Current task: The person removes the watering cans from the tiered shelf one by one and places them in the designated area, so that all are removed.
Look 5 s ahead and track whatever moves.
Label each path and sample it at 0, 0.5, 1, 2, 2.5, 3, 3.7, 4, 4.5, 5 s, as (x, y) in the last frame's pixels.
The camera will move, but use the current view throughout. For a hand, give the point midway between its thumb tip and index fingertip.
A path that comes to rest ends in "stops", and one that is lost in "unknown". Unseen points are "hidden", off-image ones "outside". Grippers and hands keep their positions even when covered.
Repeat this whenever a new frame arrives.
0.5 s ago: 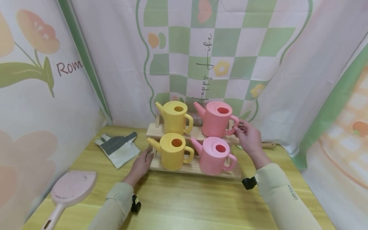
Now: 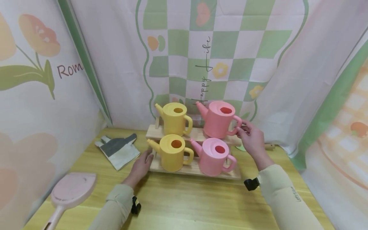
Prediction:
dark pink watering can: (219, 119) (229, 119) (239, 120) (262, 130) (262, 139) (256, 147) (247, 150) (244, 149) (235, 147) (235, 147)
right hand: (245, 124) (255, 125) (266, 127) (290, 138) (289, 148) (280, 156) (270, 159) (267, 159) (269, 154) (267, 142)

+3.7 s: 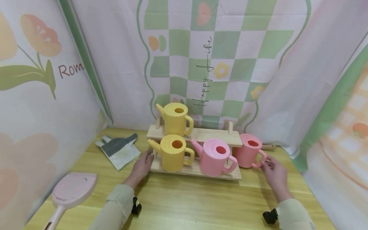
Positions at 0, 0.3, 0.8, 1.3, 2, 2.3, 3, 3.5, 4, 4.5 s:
dark pink watering can: (248, 151) (245, 150) (237, 148) stops
right hand: (271, 159) (268, 160) (270, 155) (268, 142) (248, 129) (236, 125) (215, 123) (203, 122) (198, 122) (198, 123)

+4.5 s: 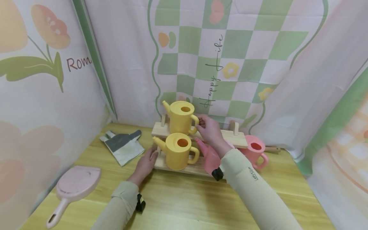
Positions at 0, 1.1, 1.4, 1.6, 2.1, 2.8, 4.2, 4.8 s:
yellow watering can: (181, 118) (194, 112) (204, 111) (211, 112) (228, 115) (248, 122) (290, 138) (293, 148)
right hand: (204, 123) (219, 118) (229, 118) (237, 119) (256, 122) (277, 130) (316, 151) (319, 163)

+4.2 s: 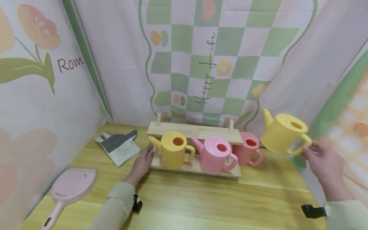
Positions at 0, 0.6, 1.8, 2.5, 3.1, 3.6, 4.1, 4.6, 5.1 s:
yellow watering can: (283, 134) (288, 144) (278, 154) stops
light pink watering can: (214, 155) (214, 155) (214, 155) (214, 155) (214, 155) (214, 155) (215, 155) (217, 156) (226, 156)
right hand: (309, 146) (312, 157) (302, 165) (300, 158) (264, 155) (244, 158) (242, 160) (244, 161) (253, 164)

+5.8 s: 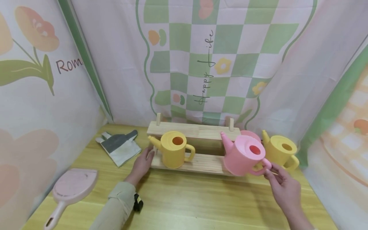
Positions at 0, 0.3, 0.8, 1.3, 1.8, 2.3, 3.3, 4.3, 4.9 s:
light pink watering can: (244, 156) (252, 158) (261, 162) (266, 166) (264, 169) (259, 171) (256, 170) stops
right hand: (274, 167) (283, 169) (293, 176) (297, 180) (294, 181) (289, 183) (284, 176) (267, 166) (249, 160)

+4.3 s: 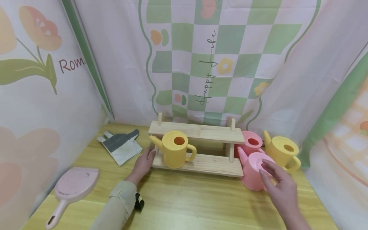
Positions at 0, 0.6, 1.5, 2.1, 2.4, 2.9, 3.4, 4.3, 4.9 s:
yellow watering can: (175, 149) (175, 149) (175, 149) (175, 149) (175, 149) (175, 149) (174, 149) (181, 150) (194, 154)
right hand: (269, 166) (251, 161) (229, 155) (213, 151) (209, 150) (203, 151) (200, 151) (206, 154) (221, 159)

